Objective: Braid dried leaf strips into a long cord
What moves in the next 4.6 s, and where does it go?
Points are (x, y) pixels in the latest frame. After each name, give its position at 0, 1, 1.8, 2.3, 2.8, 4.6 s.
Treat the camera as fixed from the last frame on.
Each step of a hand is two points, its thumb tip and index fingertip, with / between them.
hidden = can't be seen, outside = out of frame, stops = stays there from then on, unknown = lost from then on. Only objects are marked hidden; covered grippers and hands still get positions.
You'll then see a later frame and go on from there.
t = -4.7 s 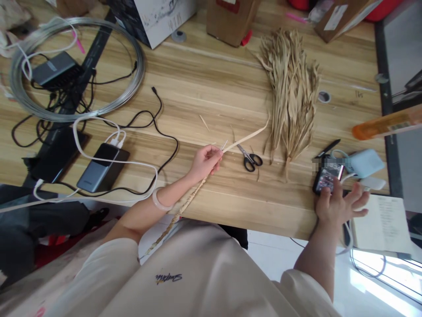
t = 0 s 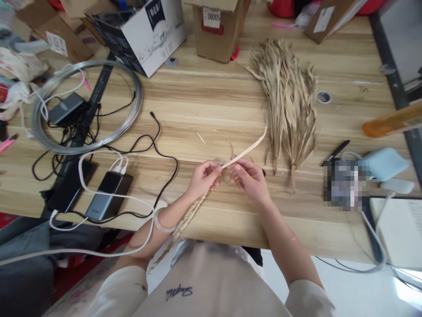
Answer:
braided dried leaf cord: (203, 197) (205, 198) (216, 197) (216, 197) (214, 197) (202, 201)
left hand: (225, 167)/(220, 171) (228, 173)/(221, 174) (235, 185)/(231, 185) (235, 184)/(230, 185) (233, 181)/(229, 182) (226, 176)/(227, 169)
right hand: (236, 166)/(232, 159) (231, 177)/(233, 177) (236, 174)/(238, 177) (235, 175)/(238, 175) (234, 175)/(236, 170) unknown

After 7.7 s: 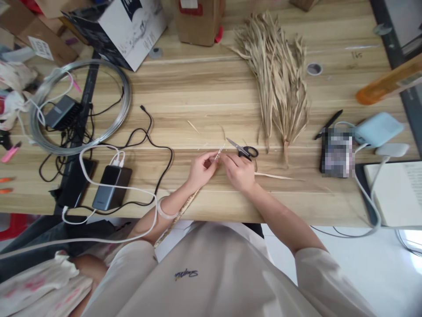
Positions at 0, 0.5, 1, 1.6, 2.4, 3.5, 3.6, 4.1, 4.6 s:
left hand: (219, 160)/(221, 153) (219, 160)/(221, 156) (220, 160)/(218, 149) (220, 159)/(218, 153) (221, 158)/(221, 154) (224, 161)/(226, 162) (224, 160)/(224, 164) (222, 159)/(220, 163) (215, 153)/(213, 158)
right hand: (224, 160)/(219, 154) (223, 161)/(219, 159) (222, 162)/(218, 156) (221, 160)/(218, 155) (224, 161)/(219, 157) (226, 154)/(227, 157) (225, 155)/(226, 159) (228, 156)/(226, 159) (295, 147)/(290, 141)

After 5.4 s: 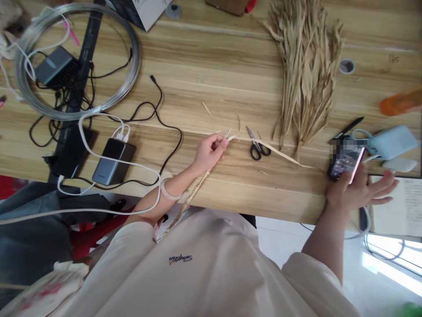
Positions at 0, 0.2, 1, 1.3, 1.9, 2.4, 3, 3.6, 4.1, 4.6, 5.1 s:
braided dried leaf cord: (206, 175) (207, 175) (212, 170) (216, 170) (220, 173) (222, 173) (219, 175) (211, 175) (209, 173) (213, 174) (211, 178)
left hand: (230, 140)/(226, 146) (230, 140)/(227, 146) (231, 139)/(227, 142) (236, 147)/(234, 142) (240, 157)/(241, 152) (241, 160)/(244, 154) (241, 161)/(240, 160) (232, 149)/(235, 142) (226, 142)/(226, 134) (237, 148)/(234, 144) (234, 152)/(234, 146)
right hand: (346, 174)/(359, 165) (332, 172)/(346, 159) (254, 144)/(246, 145) (255, 137)/(249, 132) (250, 143)/(247, 147) (245, 147)/(248, 150) (243, 150)/(244, 157) (245, 153)/(239, 153) (242, 163)/(237, 167) (250, 149)/(243, 149) (237, 154)/(234, 153)

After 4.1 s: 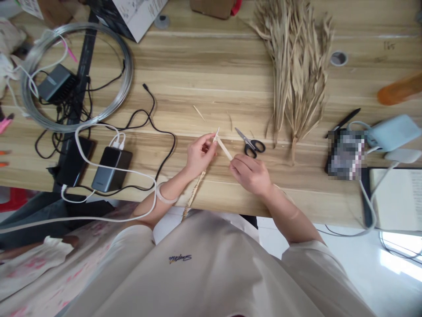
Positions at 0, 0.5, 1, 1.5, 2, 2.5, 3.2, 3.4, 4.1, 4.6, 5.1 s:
left hand: (217, 143)/(217, 135) (227, 149)/(225, 145) (225, 153)/(225, 147) (223, 152)/(225, 145) (224, 151)/(226, 145) (227, 150)/(226, 145) (229, 153)/(227, 152) (229, 153)/(226, 152) (229, 152)/(226, 152) (227, 153)/(230, 154) (228, 152)/(227, 160)
right hand: (233, 164)/(229, 168) (240, 150)/(233, 149) (227, 155)/(225, 154) (226, 152)/(222, 149) (225, 156)/(220, 153) (227, 155)/(221, 152) (232, 144)/(230, 149) (231, 144)/(230, 150) (232, 144)/(233, 150) (229, 147)/(232, 153) (228, 148)/(230, 154)

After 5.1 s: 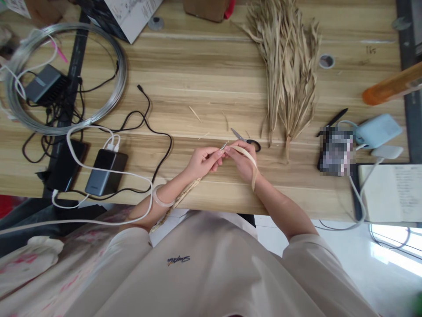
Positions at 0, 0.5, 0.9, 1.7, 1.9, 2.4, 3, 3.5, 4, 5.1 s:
left hand: (225, 152)/(224, 160) (228, 153)/(231, 153) (227, 153)/(229, 152) (223, 155)/(225, 153) (221, 153)/(223, 153) (222, 153)/(229, 149) (219, 155)/(222, 149) (220, 152)/(223, 149) (223, 153)/(227, 156) (224, 148)/(222, 154)
right hand: (225, 148)/(227, 154) (231, 144)/(232, 149) (229, 145)/(231, 150) (227, 156)/(220, 154) (224, 155)/(218, 154) (225, 147)/(224, 150) (224, 155)/(217, 153) (222, 152)/(220, 153) (226, 147)/(225, 149) (227, 146)/(226, 154)

